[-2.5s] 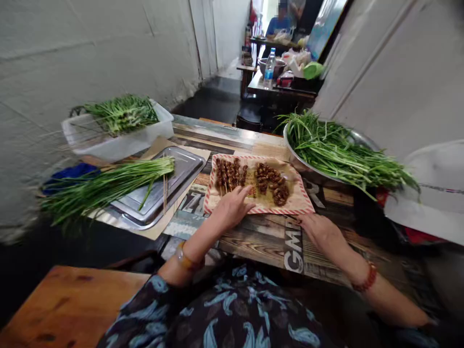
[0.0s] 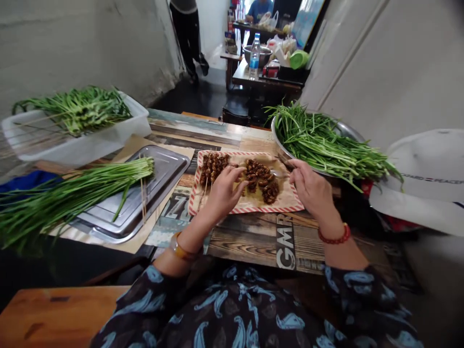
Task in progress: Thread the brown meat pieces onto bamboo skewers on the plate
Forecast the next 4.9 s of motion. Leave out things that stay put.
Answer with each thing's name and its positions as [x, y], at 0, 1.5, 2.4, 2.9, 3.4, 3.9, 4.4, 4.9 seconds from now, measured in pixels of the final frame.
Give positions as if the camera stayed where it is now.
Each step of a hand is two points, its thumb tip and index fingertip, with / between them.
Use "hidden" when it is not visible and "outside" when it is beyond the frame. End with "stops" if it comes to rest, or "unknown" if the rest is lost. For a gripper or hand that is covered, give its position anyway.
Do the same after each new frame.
bamboo skewer: [281, 174] [297, 180] [294, 181] [293, 182] [291, 180] [291, 184] stops
brown meat piece: hidden hidden hidden [255, 183] [253, 167] [256, 168] [255, 167] [253, 164]
left hand: [245, 182]/[247, 171] [234, 171]/[238, 170] [254, 184]/[253, 181] [250, 185]/[254, 184] [254, 169]/[255, 167] [256, 172]/[257, 166] [256, 171]/[254, 166] [253, 166]/[253, 162]
right hand: [296, 171]/[289, 162] [291, 179]/[282, 170] [286, 182]/[277, 173] [283, 182]/[275, 174] [285, 183]/[277, 172] [283, 184]/[273, 173] [282, 185]/[272, 174] [285, 187]/[276, 172]

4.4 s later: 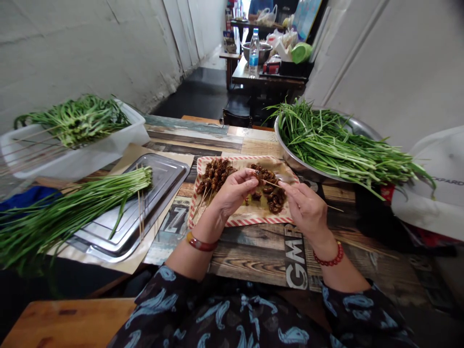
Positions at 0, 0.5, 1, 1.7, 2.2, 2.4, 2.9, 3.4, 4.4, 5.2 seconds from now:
brown meat piece: [258, 177] [256, 173] [255, 170] [258, 174] [259, 175] [262, 177] [265, 181] [266, 183] [267, 185] [267, 178]
left hand: [260, 182]/[258, 176] [255, 176]/[256, 170] [256, 176]/[254, 169] [258, 178]/[256, 170] [259, 180]/[258, 172] [260, 181]/[261, 173] [264, 185]/[265, 177] [266, 187]/[268, 180] [267, 186]/[271, 182] [264, 184]/[266, 171]
right hand: [289, 195]/[278, 183] [292, 196]/[282, 180] [293, 197]/[280, 183] [294, 197]/[280, 183] [292, 198]/[279, 185] [290, 198]/[279, 185] [289, 198]/[280, 191] [287, 197]/[278, 193] [285, 197]/[277, 193] [288, 195]/[283, 192]

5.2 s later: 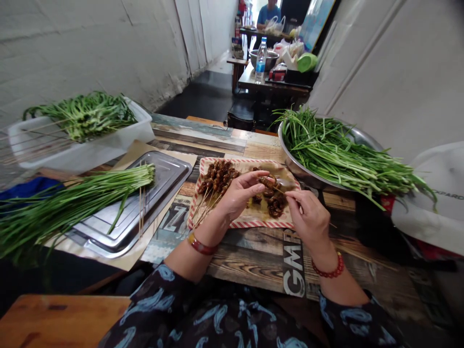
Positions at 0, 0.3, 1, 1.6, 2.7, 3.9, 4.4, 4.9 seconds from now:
left hand: [266, 187]/[269, 174] [267, 188]/[269, 180] [268, 189]/[270, 171] [259, 202]/[259, 200] [248, 170]/[245, 171] [256, 179]/[252, 175] [258, 182]/[254, 172] [251, 174]/[243, 168]

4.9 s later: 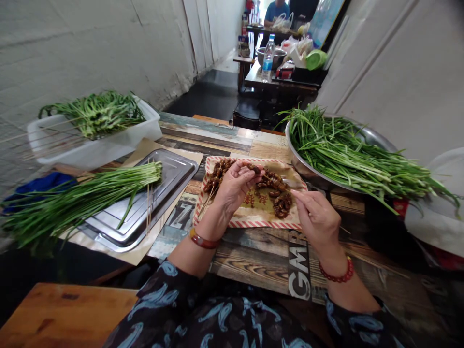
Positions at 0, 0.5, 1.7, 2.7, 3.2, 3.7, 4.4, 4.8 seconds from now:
left hand: [258, 173]/[249, 167] [260, 175]/[250, 167] [260, 175]/[251, 168] [264, 178]/[255, 171] [265, 179]/[258, 171] [261, 174]/[264, 168] stops

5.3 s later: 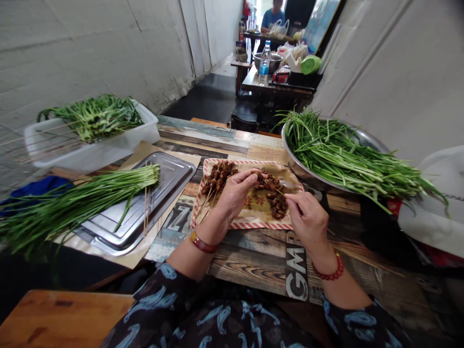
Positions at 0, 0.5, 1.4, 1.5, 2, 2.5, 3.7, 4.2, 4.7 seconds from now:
left hand: [260, 177]/[262, 173] [261, 177]/[262, 173] [271, 187]/[274, 180] [269, 186]/[272, 180] [264, 179]/[267, 177] [273, 189]/[277, 181] [257, 174]/[258, 171] [258, 176]/[260, 174] [261, 177]/[263, 174]

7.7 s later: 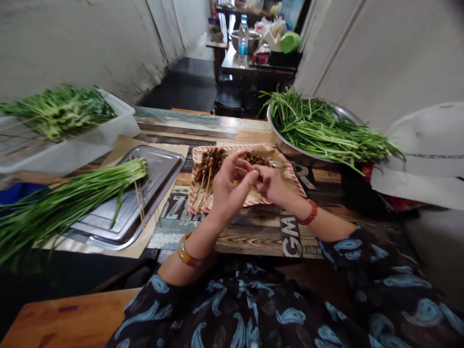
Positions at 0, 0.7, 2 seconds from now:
right hand: [248, 177]/[244, 178] [297, 211]/[294, 206] [278, 186]/[277, 191]

